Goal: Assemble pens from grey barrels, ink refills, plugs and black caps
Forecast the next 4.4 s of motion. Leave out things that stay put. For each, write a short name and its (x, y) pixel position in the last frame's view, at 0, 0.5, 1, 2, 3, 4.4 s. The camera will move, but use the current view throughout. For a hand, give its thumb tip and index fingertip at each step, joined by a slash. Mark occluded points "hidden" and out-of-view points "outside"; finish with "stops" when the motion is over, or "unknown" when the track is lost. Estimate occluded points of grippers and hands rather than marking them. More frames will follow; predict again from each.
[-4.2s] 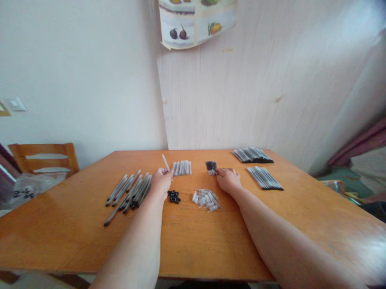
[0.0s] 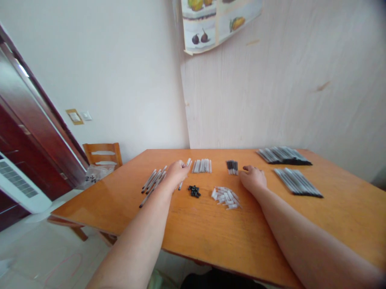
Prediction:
translucent grey pen barrel: (185, 167) (213, 168) (218, 171) (210, 174) (204, 172) (204, 166)
clear pen cap: hidden (219, 165) (225, 168) (237, 165) (232, 187) hidden
small black end plug: hidden hidden hidden hidden (208, 186) (216, 175)
left hand: (189, 168)/(186, 171) (215, 171)/(215, 170) (220, 173)/(221, 175) (215, 169)/(215, 174) (205, 166)/(205, 165) (210, 164)/(208, 166)
right hand: (242, 172)/(244, 169) (233, 162)/(228, 167) (226, 163)/(227, 171) (241, 162)/(240, 165) (237, 188)/(238, 189) (217, 177)/(220, 179)

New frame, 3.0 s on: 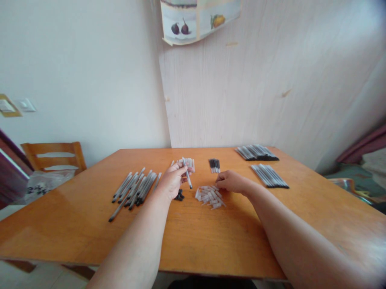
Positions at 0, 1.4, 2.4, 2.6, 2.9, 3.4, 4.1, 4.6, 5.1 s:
translucent grey pen barrel: (187, 173) (187, 167) (188, 169) (187, 169) (188, 166) (187, 167) (183, 168) (169, 165) (170, 165)
small black end plug: (191, 187) (200, 175) (201, 176) (200, 176) (201, 176) (201, 174) (200, 175) (189, 191) (185, 195)
left hand: (188, 167)/(188, 166) (193, 165)/(192, 167) (193, 164)/(192, 166) (193, 164)/(192, 166) (197, 167)/(196, 167) (195, 166)/(193, 168) (190, 163)/(190, 166) (177, 160)/(178, 163) (177, 161)/(179, 164)
right hand: (220, 187)/(221, 188) (201, 177)/(204, 180) (201, 179)/(203, 180) (201, 177)/(202, 181) (201, 175)/(203, 179) (201, 175)/(202, 179) (201, 177)/(202, 177) (191, 191)/(191, 192) (186, 194)/(189, 196)

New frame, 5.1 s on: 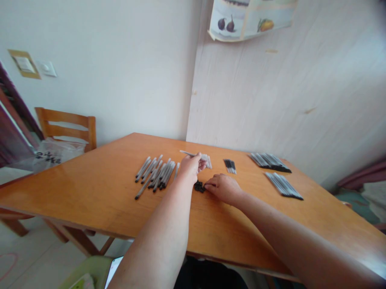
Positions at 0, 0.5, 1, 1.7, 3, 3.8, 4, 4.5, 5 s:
translucent grey pen barrel: (194, 156) (198, 156) (193, 155) (193, 154) hidden (204, 155) (203, 156) (201, 156) (198, 157)
black ink refill: hidden (211, 164) (220, 166) (236, 171) (235, 166) stops
right hand: (207, 186)/(207, 189) (216, 165)/(215, 167) (236, 172)/(234, 173) (243, 170)/(243, 174) (242, 170)/(239, 171) stops

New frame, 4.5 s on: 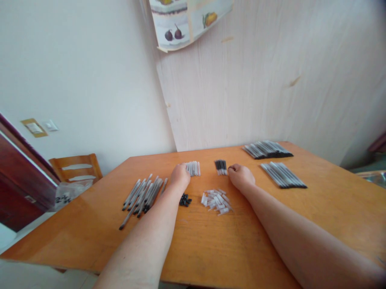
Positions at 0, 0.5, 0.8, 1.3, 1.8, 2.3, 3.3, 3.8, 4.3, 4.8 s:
translucent grey pen barrel: (163, 188) (163, 188) (163, 188) (163, 188) (174, 184) (198, 174) (205, 182) (205, 181) (203, 183) (193, 176)
clear pen cap: hidden hidden hidden hidden hidden (204, 161) (215, 169) (215, 168) (236, 154) (228, 181)
small black end plug: hidden hidden (160, 204) (160, 204) (174, 198) (192, 190) hidden hidden (193, 198) (191, 191)
left hand: (187, 172)/(187, 170) (182, 170)/(183, 169) (166, 174)/(168, 175) (166, 186)/(163, 189) (178, 176)/(175, 182) (201, 171)/(200, 174) (214, 174)/(214, 179) (213, 174)/(214, 179) (208, 175)/(212, 180) (196, 171)/(199, 171)
right hand: (231, 170)/(229, 172) (231, 170)/(229, 172) (231, 170)/(229, 172) (231, 170)/(230, 171) (231, 170)/(229, 171) (230, 161)/(227, 165) (218, 161)/(219, 169) (218, 161)/(218, 168) (235, 150)/(234, 156) (226, 182)/(231, 184)

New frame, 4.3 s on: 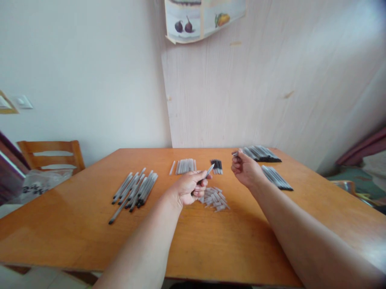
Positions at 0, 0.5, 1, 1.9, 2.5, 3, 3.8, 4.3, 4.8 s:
translucent grey pen barrel: (203, 179) (192, 172) (188, 172) (193, 164) (191, 165) (193, 162) (191, 164) (191, 165) (187, 165)
clear pen cap: (235, 154) (224, 179) (220, 186) hidden hidden hidden hidden hidden hidden
small black end plug: (192, 193) (189, 186) (188, 185) (204, 176) (205, 172) stops
left hand: (208, 172)/(211, 177) (194, 167)/(197, 168) (191, 169)/(194, 167) (198, 165)/(196, 162) (197, 163)/(195, 164) (198, 165)/(198, 163) (198, 164)/(196, 165) (198, 164)/(196, 165) (193, 162)/(193, 164)
right hand: (234, 150)/(232, 156) (222, 180)/(227, 182) (222, 186)/(224, 189) (203, 177)/(204, 183) (204, 175)/(207, 178) (205, 171)/(208, 178) (205, 172)/(207, 176) (205, 173)/(207, 175) (205, 176)/(206, 176)

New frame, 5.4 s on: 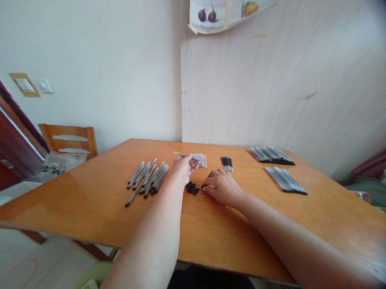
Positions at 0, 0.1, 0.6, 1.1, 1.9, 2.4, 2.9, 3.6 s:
translucent grey pen barrel: (186, 157) (187, 156) (190, 157) (197, 159) (178, 157) (180, 155) (181, 154) (183, 159)
black ink refill: hidden hidden hidden (211, 166) (232, 156) (232, 164) stops
left hand: (193, 154)/(193, 157) (193, 154)/(194, 157) (197, 155)/(198, 157) (204, 157)/(204, 159) (183, 156)/(184, 158) (189, 159)/(187, 158) (189, 161)/(187, 159) (181, 167)/(181, 164)
right hand: (203, 189)/(203, 188) (203, 189)/(203, 188) (211, 176)/(210, 176) (216, 168)/(215, 171) (241, 163)/(240, 167) (237, 167)/(238, 170) (234, 168)/(234, 172) (237, 167)/(236, 170)

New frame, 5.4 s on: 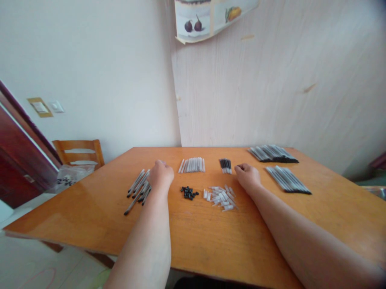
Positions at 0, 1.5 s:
left hand: (168, 169)/(166, 166) (180, 178)/(174, 179)

